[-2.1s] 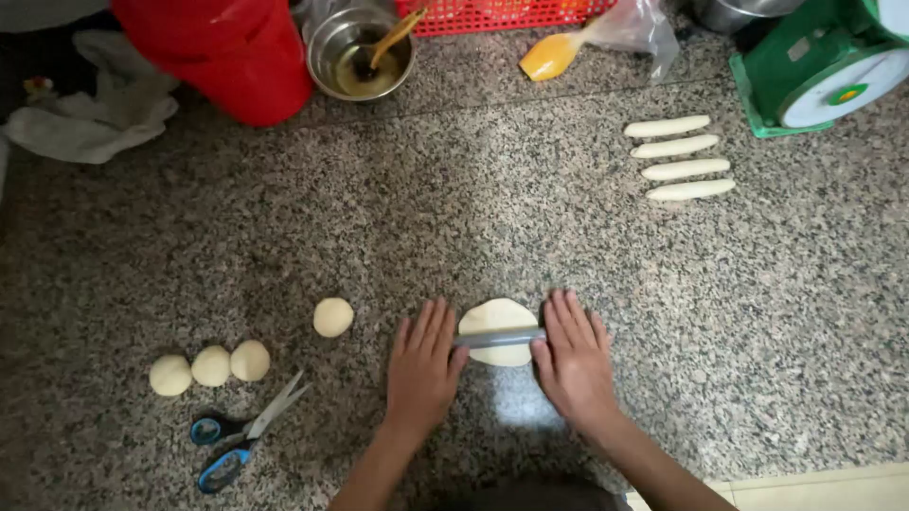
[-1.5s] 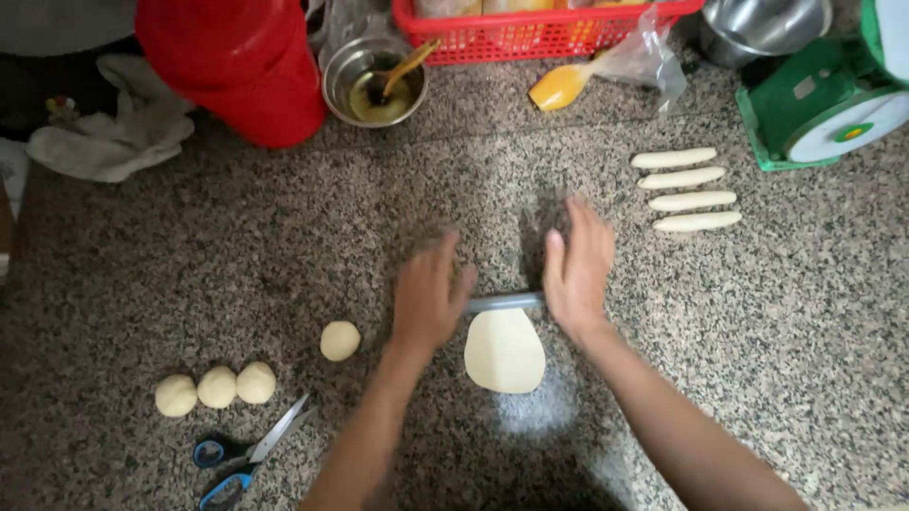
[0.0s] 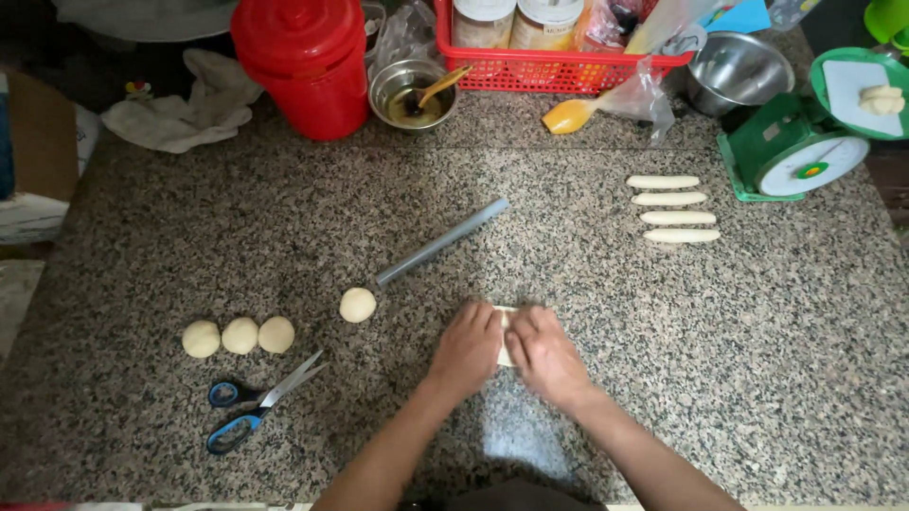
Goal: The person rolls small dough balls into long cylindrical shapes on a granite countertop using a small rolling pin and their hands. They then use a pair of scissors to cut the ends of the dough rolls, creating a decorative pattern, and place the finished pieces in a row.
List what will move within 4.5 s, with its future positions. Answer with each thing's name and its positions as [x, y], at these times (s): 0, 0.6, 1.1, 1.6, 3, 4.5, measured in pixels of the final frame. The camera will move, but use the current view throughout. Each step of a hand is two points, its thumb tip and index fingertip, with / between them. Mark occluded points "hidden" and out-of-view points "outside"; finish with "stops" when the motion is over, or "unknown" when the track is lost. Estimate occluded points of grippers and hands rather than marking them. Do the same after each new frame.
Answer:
pale dough piece: [504, 335] [506, 339] [507, 340] [508, 340] [505, 347] [501, 368]
left hand: [497, 335]/[498, 315] [501, 343]/[503, 316] [503, 354]/[503, 326] [504, 360]/[504, 329] [506, 387]/[503, 357] [509, 311]/[496, 292]
right hand: [510, 343]/[511, 330] [509, 353]/[509, 331] [511, 359]/[510, 337] [512, 365]/[511, 342] [506, 393]/[505, 362] [494, 317]/[498, 298]

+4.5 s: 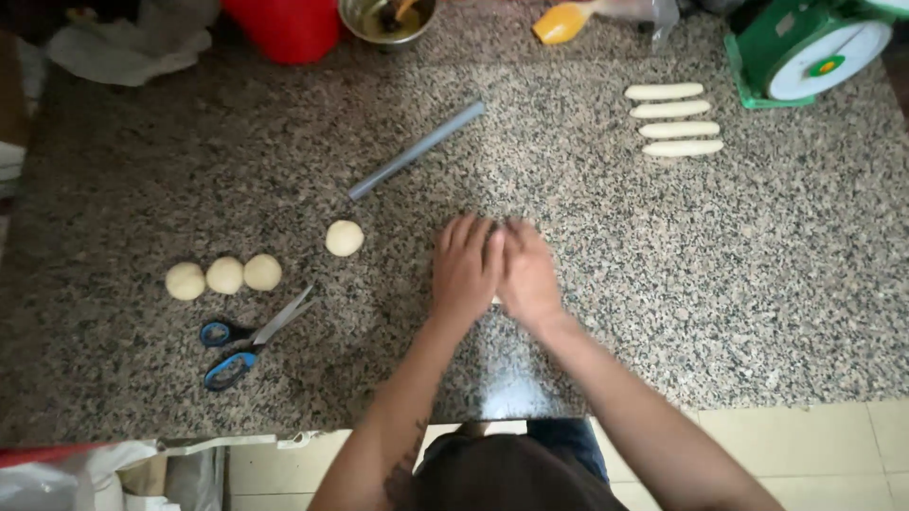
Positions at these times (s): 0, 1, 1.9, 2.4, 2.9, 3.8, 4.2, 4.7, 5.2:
pale dough piece: [496, 298] hidden [515, 332] [600, 316] [702, 207] [689, 175] stops
pale dough piece: [344, 238] [344, 238] [344, 238] [344, 238] [344, 238] [344, 238] [344, 238] [354, 243] [452, 257]
left hand: [502, 239]/[488, 222] [538, 410]/[517, 344] [492, 343]/[492, 300] [587, 332]/[587, 301] [675, 219]/[677, 201] [608, 205]/[602, 208] [461, 247]/[460, 278] [362, 240]/[338, 240] [445, 252]/[448, 232]
right hand: [487, 249]/[490, 230] [514, 398]/[517, 348] [532, 349]/[532, 305] [621, 328]/[623, 315] [744, 202]/[728, 193] [733, 187]/[742, 165] [648, 269]/[649, 249] [547, 300]/[564, 262] [451, 261]/[457, 255]

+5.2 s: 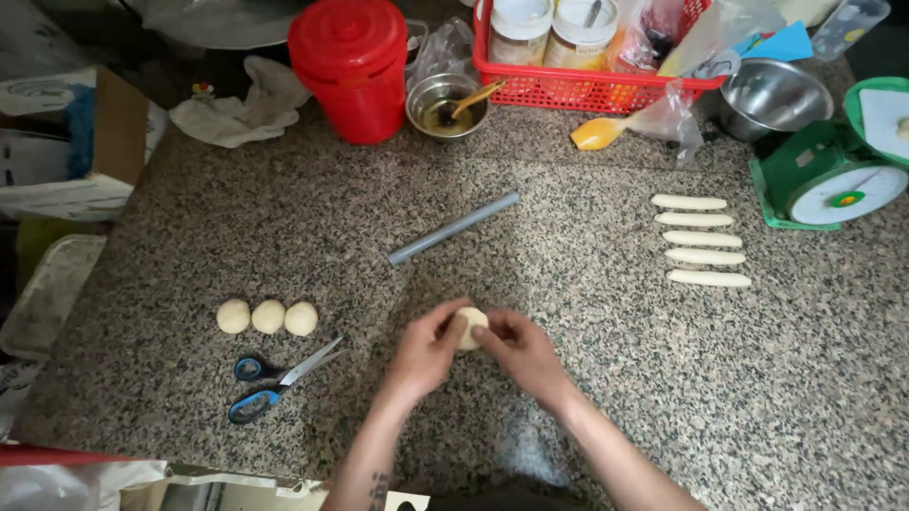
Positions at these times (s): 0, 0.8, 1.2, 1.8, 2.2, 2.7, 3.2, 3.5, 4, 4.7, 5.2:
grey rolling pin: [453, 229] [453, 229] [453, 229] [453, 229] [453, 229] [453, 229] [520, 292] [519, 323] [514, 326] [522, 355] [508, 275]
pale dough piece: [470, 326] [523, 312] [540, 309] [520, 317] [545, 267] [516, 329] stops
left hand: [464, 322]/[470, 303] [520, 298]/[520, 304] [534, 309]/[539, 340] [536, 282]/[549, 299] [551, 294]/[557, 266] [486, 319]/[490, 328] [461, 305]/[486, 271] [492, 331]/[492, 308] [494, 303]/[482, 274] [467, 389]/[485, 356] [493, 249]/[476, 216]
right hand: [468, 331]/[475, 325] [525, 303]/[501, 325] [555, 287]/[535, 318] [527, 298]/[520, 328] [606, 278]/[591, 276] [521, 373]/[526, 335] [558, 318]/[555, 269] [550, 333]/[544, 319] [539, 301]/[550, 275] [556, 369]/[554, 355] [523, 255]/[544, 226]

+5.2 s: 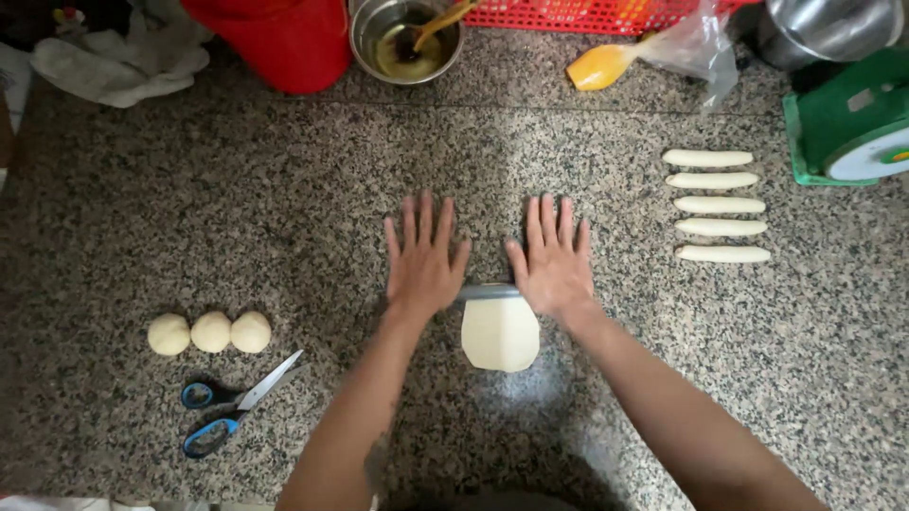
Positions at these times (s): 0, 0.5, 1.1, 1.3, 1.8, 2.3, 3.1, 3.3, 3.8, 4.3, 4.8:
grey rolling pin: [489, 291] [463, 284] [409, 277] stops
pale dough piece: [500, 332] [500, 332] [502, 335] [503, 336] [498, 330] [498, 333] [498, 346] [497, 347] [496, 354] [498, 360] [496, 361]
left hand: [469, 240]/[447, 197] [428, 309]/[431, 285] [496, 349]/[501, 316] [494, 352]/[499, 320] [497, 370]/[497, 333] [498, 376]/[499, 341] [499, 387]/[499, 350] [503, 397]/[500, 359] [499, 402]/[498, 363] [502, 409]/[500, 373] [501, 401]/[500, 367]
right hand: [506, 244]/[530, 202] [535, 334]/[542, 305] [506, 357]/[504, 327] [507, 351]/[504, 329] [509, 370]/[503, 346] [510, 382]/[504, 356] [509, 395]/[505, 360] [509, 395]/[502, 361] [506, 401]/[502, 371] stops

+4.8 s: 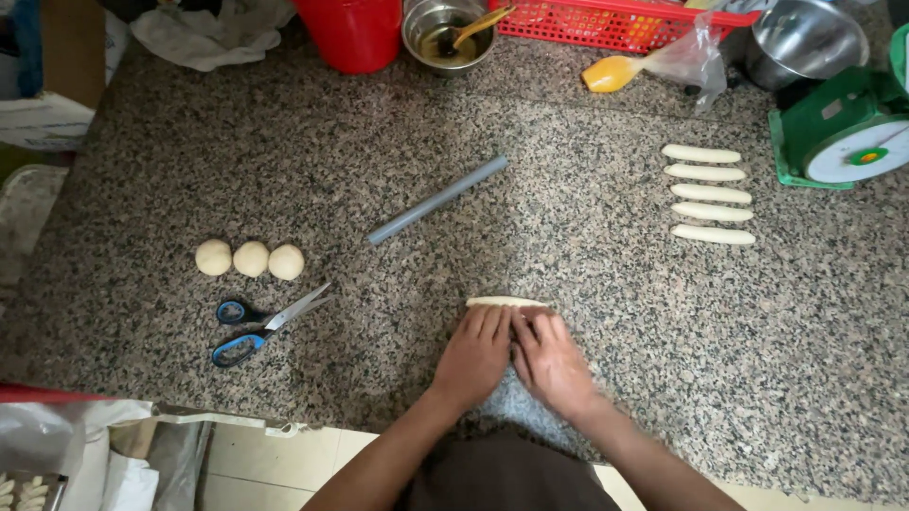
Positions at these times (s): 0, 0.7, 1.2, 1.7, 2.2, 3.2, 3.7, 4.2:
pale dough piece: [507, 302] [507, 310] [518, 323] hidden hidden [514, 308] [515, 364] [538, 374]
left hand: [508, 340]/[510, 309] [503, 357]/[510, 321] [523, 278]/[514, 271] [514, 386]/[498, 337] [515, 392]/[505, 341] [526, 263]/[513, 226] [479, 373]/[474, 322] [510, 383]/[518, 365]
right hand: [515, 350]/[513, 318] [516, 353]/[515, 322] [517, 281]/[522, 274] [497, 387]/[505, 338] [501, 393]/[510, 342] [521, 259]/[543, 228] [538, 388]/[567, 333] [556, 389]/[553, 373]

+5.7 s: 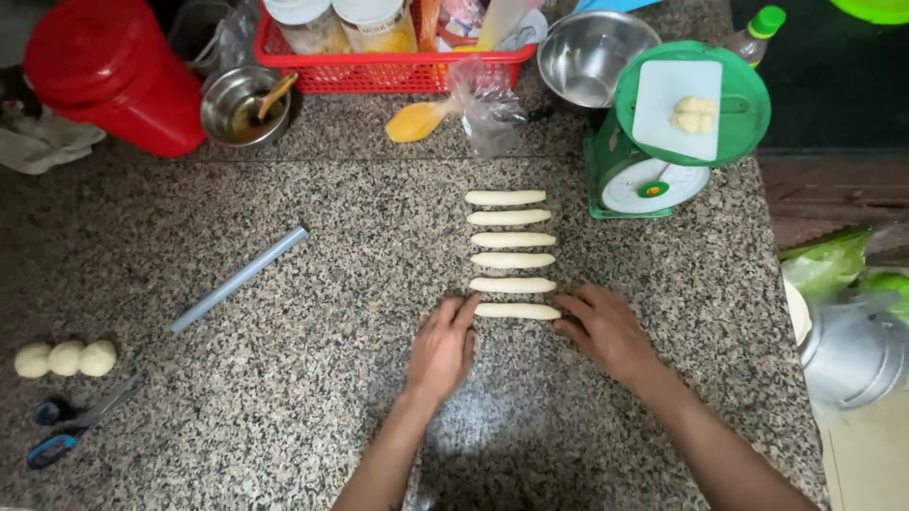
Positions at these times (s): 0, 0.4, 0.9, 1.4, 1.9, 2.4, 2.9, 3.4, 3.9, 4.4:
pale dough roll: [506, 197] [506, 197] [506, 197] [500, 197] [349, 352] [290, 381] [284, 381] [286, 382] [294, 348] [302, 349]
left hand: [470, 337]/[479, 303] [430, 375]/[418, 337] [380, 347]/[361, 316] [379, 348]/[363, 318] [378, 390]/[351, 325] [271, 398]/[279, 374] [248, 398]/[260, 375] [255, 394]/[261, 378] [257, 358]/[269, 344] [209, 377]/[215, 352]
right hand: [556, 319]/[557, 299] [557, 317]/[559, 289] [535, 202]/[551, 187] [509, 197]/[518, 187] [329, 351]/[351, 332] [292, 390]/[293, 370] [299, 393]/[299, 373] [291, 396]/[296, 381] [303, 363]/[312, 348] [329, 362]/[335, 333]

